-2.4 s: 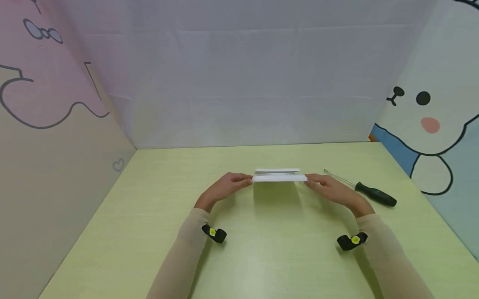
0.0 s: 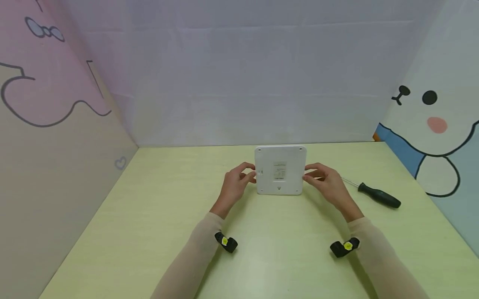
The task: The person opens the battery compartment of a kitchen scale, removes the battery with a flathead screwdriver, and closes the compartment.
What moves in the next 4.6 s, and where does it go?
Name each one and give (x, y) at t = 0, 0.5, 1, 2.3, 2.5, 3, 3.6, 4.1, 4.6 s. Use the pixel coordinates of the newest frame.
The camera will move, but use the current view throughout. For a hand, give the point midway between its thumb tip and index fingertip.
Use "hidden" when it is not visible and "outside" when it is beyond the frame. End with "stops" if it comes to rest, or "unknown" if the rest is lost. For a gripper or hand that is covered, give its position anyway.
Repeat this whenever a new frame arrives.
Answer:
white kitchen scale: (280, 170) (278, 171) (278, 176) (278, 188) stops
left hand: (255, 172) (254, 172) (255, 177) (255, 188) (255, 188) (254, 187) (250, 161) (260, 163) (254, 166)
right hand: (302, 173) (301, 174) (301, 178) (298, 188) (298, 187) (299, 189) (302, 207) (298, 216) (300, 211)

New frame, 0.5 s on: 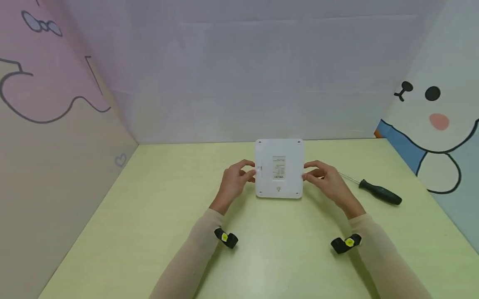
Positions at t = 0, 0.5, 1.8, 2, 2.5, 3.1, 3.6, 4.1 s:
white kitchen scale: (279, 169) (279, 173) (279, 185) stops
left hand: (255, 169) (256, 174) (256, 185) (256, 185) (254, 184) (251, 158) (261, 160) (255, 163)
right hand: (302, 171) (302, 175) (299, 185) (299, 184) (300, 186) (303, 204) (299, 213) (301, 208)

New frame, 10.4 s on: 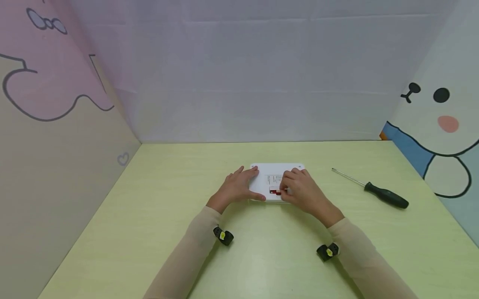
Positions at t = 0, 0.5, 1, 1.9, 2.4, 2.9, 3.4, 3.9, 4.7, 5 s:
small white battery cover: (277, 189) (277, 187) (293, 186) (323, 191) (325, 192) stops
dark-handled flathead screwdriver: (373, 189) (373, 189) (373, 189) (373, 189) (373, 189) (373, 189) (373, 189) (372, 190) (371, 187) (365, 180)
right hand: (282, 192) (282, 191) (299, 188) (329, 193) (329, 197) (330, 197) (355, 185) (372, 191) (370, 190) (367, 184)

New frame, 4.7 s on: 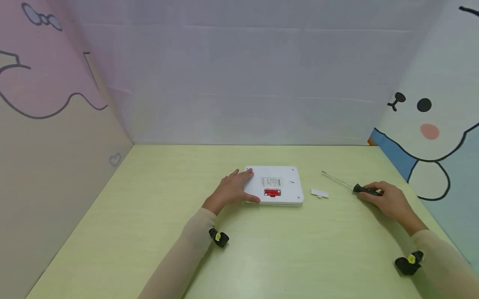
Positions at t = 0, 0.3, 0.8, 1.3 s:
dark-handled flathead screwdriver: (360, 189) (355, 183) (338, 174) (321, 171)
right hand: (359, 192) (356, 186) (339, 178) (323, 174)

